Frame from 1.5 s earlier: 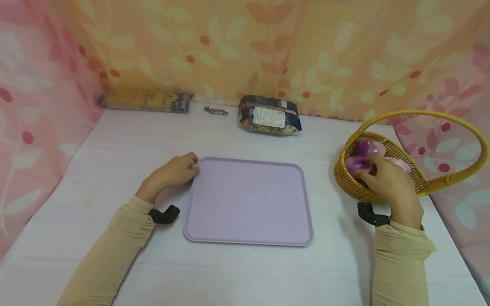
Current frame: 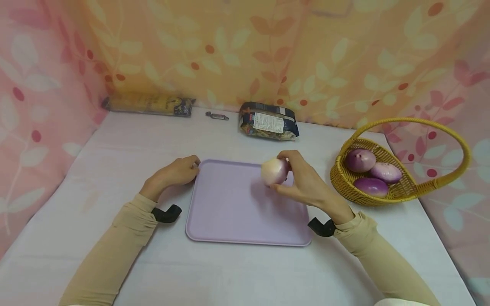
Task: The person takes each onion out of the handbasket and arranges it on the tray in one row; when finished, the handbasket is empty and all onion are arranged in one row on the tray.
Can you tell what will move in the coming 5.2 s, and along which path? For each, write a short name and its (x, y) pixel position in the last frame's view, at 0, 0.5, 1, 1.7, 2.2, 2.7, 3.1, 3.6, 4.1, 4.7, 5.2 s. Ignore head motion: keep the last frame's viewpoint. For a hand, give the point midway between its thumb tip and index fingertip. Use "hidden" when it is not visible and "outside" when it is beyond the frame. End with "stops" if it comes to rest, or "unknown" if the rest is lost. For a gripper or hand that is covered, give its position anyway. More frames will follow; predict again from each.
cream and purple onion: (275, 172) (255, 176) (234, 178) (207, 181) stops
purple onion: (371, 187) (371, 187) (371, 187) (371, 187) (371, 187) (372, 184) (372, 182) (366, 157) (268, 178) (245, 180) (236, 182)
right hand: (273, 172) (251, 178) (234, 181) (205, 184) (226, 176) (350, 165) (367, 181) (366, 155) (268, 183) (243, 181) (233, 185)

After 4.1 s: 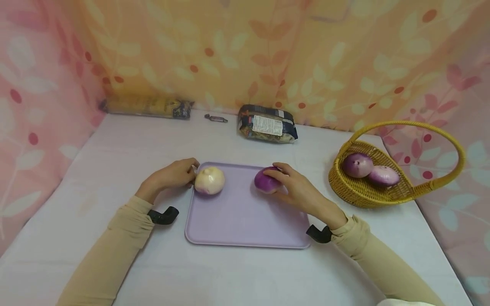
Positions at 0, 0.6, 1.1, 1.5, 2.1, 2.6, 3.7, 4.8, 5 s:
purple onion: (268, 180) (245, 182) (236, 185) stops
dark purple onion: (357, 166) (357, 166) (357, 166) (357, 166) (357, 166) (358, 167) (340, 164) (270, 183) (267, 183)
right hand: (268, 185) (243, 183) (233, 187) (237, 184) (362, 157) (353, 166) (334, 152) (268, 181) (264, 181)

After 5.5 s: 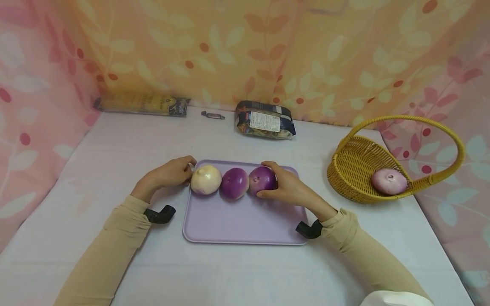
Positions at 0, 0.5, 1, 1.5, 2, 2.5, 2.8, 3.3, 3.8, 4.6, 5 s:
pale lilac and purple onion: (389, 181) (389, 181) (389, 181) (388, 180) (361, 161) (303, 180) (303, 177) (299, 182) (294, 184) (289, 182) (288, 181)
right hand: (259, 178) (283, 169) (384, 161) (379, 172) (365, 156) (301, 178) (301, 178) (301, 184) (297, 189) (289, 184) (285, 183)

